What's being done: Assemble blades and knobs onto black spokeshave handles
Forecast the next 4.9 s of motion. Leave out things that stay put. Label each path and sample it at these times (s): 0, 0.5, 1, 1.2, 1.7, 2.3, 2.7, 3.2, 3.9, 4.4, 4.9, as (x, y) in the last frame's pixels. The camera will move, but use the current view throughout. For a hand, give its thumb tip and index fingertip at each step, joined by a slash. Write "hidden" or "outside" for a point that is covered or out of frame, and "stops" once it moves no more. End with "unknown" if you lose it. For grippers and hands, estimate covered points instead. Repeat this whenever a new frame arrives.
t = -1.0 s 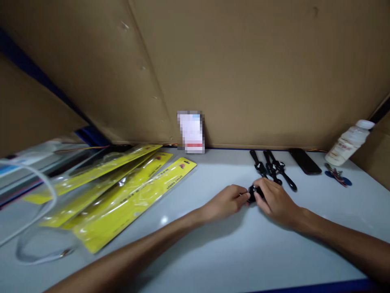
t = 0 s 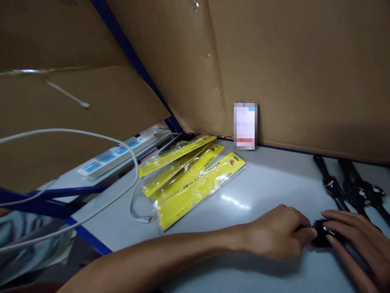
black spokeshave handle: (322, 234) (317, 229) (318, 228) (318, 227) (317, 227) (318, 227) (317, 230) (318, 228) (303, 198) (284, 172) (289, 178)
black cap plate: hidden hidden hidden hidden hidden hidden hidden hidden (343, 276) (354, 281) (354, 281)
small silver thumb screw: (326, 229) (321, 225) (321, 224) (322, 223) (319, 222) (321, 223) hidden hidden hidden (342, 260) (342, 260)
left hand: (316, 234)/(316, 257) (311, 228)/(303, 249) (314, 230)/(302, 249) (314, 230)/(301, 247) (312, 228)/(301, 246) (312, 228)/(302, 247) (314, 230)/(301, 249) (312, 222)/(297, 239) (295, 197)/(287, 214) (281, 177)/(274, 188) (282, 191)/(282, 178)
right hand: (342, 247)/(324, 232) (345, 240)/(320, 220) (351, 245)/(321, 231) (349, 244)/(319, 230) (351, 241)/(320, 226) (350, 241)/(324, 227) (331, 239)/(321, 229) (338, 243)/(325, 239) (330, 252)/(322, 253) outside (349, 210)/(352, 208)

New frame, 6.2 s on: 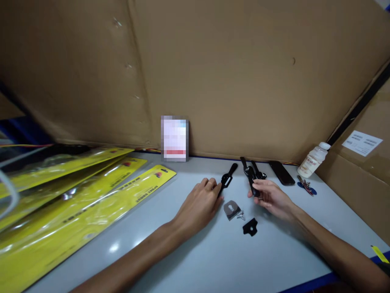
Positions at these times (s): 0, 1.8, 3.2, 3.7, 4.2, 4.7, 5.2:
black spokeshave handle: (252, 179) (239, 203) (239, 201) (237, 204) stops
right hand: (251, 186)/(254, 187) (246, 201)/(240, 202) (249, 198)/(239, 195) (241, 203)/(239, 197) (239, 203)/(241, 199) (241, 201)/(238, 203) (243, 201)/(239, 201)

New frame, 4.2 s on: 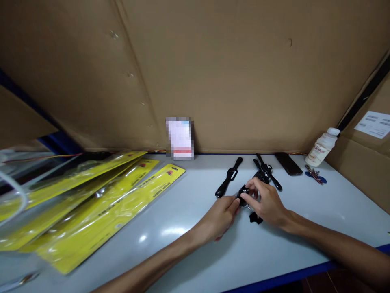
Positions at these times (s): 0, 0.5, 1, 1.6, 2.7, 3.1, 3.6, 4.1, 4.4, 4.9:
black spokeshave handle: (243, 195) (242, 198) (243, 198) (243, 197) (243, 194) (243, 196) (240, 194) (242, 192) (223, 169) (215, 175)
black cap plate: hidden hidden hidden hidden hidden hidden (241, 191) (254, 178) (257, 179) (250, 192)
small silver thumb screw: hidden hidden hidden (246, 192) (246, 189) (249, 194) (252, 199) (255, 205) stops
left hand: (241, 199)/(237, 212) (238, 199)/(237, 212) (239, 200)/(237, 212) (241, 199)/(238, 212) (243, 199)/(238, 211) (239, 199)/(238, 210) (239, 196)/(234, 209) (241, 197)/(231, 212) (220, 175)/(214, 190) (210, 179)/(206, 187)
right hand: (244, 195)/(245, 191) (246, 193)/(243, 195) (247, 193)/(244, 193) (246, 193)/(246, 194) (246, 193)/(247, 189) (249, 196)/(245, 197) (246, 195)/(240, 191) (257, 177)/(259, 182) (259, 178)/(262, 179) (263, 169)/(268, 181)

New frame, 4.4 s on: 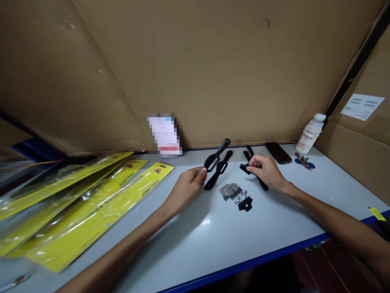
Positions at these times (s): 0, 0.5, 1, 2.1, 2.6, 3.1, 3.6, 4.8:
black spokeshave handle: (211, 162) (206, 169) (211, 168) stops
black spokeshave handle: (251, 163) (251, 163) (253, 167) (237, 178) (235, 186) (231, 180) (233, 183) (231, 185)
black cap plate: (245, 168) (239, 182) (239, 182) hidden hidden hidden hidden hidden
small silver thumb screw: hidden hidden hidden hidden (235, 184) (232, 177) (234, 179) hidden
left hand: (207, 168)/(203, 183) (199, 173)/(197, 180) (208, 170)/(208, 177) (223, 184)/(225, 177) (230, 187)/(222, 204) (227, 184)/(226, 196) (229, 187)/(230, 194) (232, 184)/(222, 198)
right hand: (247, 168)/(250, 169) (251, 159)/(257, 170) (258, 161)/(265, 166) (248, 177)/(258, 181) (244, 180)/(255, 181) (230, 180)/(239, 189) (231, 182)/(238, 189) (240, 184)/(228, 185)

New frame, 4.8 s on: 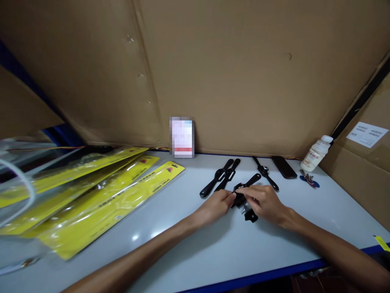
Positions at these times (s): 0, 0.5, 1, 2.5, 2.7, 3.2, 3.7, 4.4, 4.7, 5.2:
small silver thumb screw: hidden hidden hidden hidden hidden hidden (244, 193) (255, 191) stops
left hand: (240, 193)/(229, 206) (239, 194)/(229, 207) (240, 193)/(229, 206) (238, 193)/(229, 206) (240, 195)/(231, 208) (241, 193)/(229, 206) (235, 196)/(229, 206) (238, 192)/(227, 204) (239, 199)/(232, 212) (238, 202)/(231, 215)
right hand: (248, 194)/(236, 194) (249, 194)/(236, 189) (249, 194)/(237, 194) (241, 197)/(242, 200) (243, 193)/(243, 192) (242, 192)/(239, 191) (244, 195)/(238, 198) (257, 189)/(255, 192) (244, 198)/(240, 191) (244, 193)/(244, 196)

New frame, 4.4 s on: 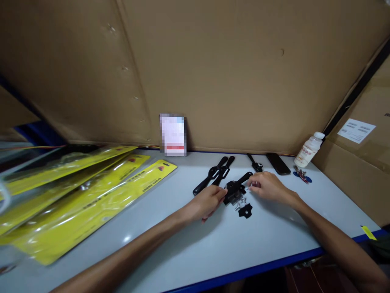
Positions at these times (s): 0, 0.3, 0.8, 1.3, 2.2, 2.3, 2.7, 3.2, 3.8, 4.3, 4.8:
black spokeshave handle: (233, 190) (238, 193) (235, 195) (214, 162) (202, 171) (203, 171) (208, 170) stops
black spokeshave handle: (257, 166) (257, 166) (257, 166) (257, 166) (258, 168) (258, 168) (259, 166) (243, 190) (235, 182) (237, 190) (235, 189)
grey slotted steel blade: hidden hidden (232, 192) (257, 167) (246, 182) (246, 182) (246, 182) hidden hidden hidden hidden
black cap plate: hidden (240, 189) (238, 194) (261, 163) (246, 185) (246, 185) (246, 185) hidden hidden hidden hidden
left hand: (232, 189)/(221, 201) (233, 196)/(226, 209) (232, 199)/(225, 212) (214, 171)/(204, 181) (199, 174)/(194, 177) (200, 174)/(195, 177) (206, 174)/(205, 170) (230, 191)/(223, 200) (228, 188)/(225, 200) (231, 197)/(230, 203) (234, 192)/(228, 202)
right hand: (251, 186)/(249, 189) (238, 195)/(234, 188) (238, 190)/(238, 193) (262, 160)/(263, 164) (262, 172)/(268, 177) (261, 175)/(267, 178) (261, 171)/(267, 176) (254, 189)/(260, 193) (242, 182)/(248, 190) (238, 189)/(244, 196) (244, 189)/(235, 191)

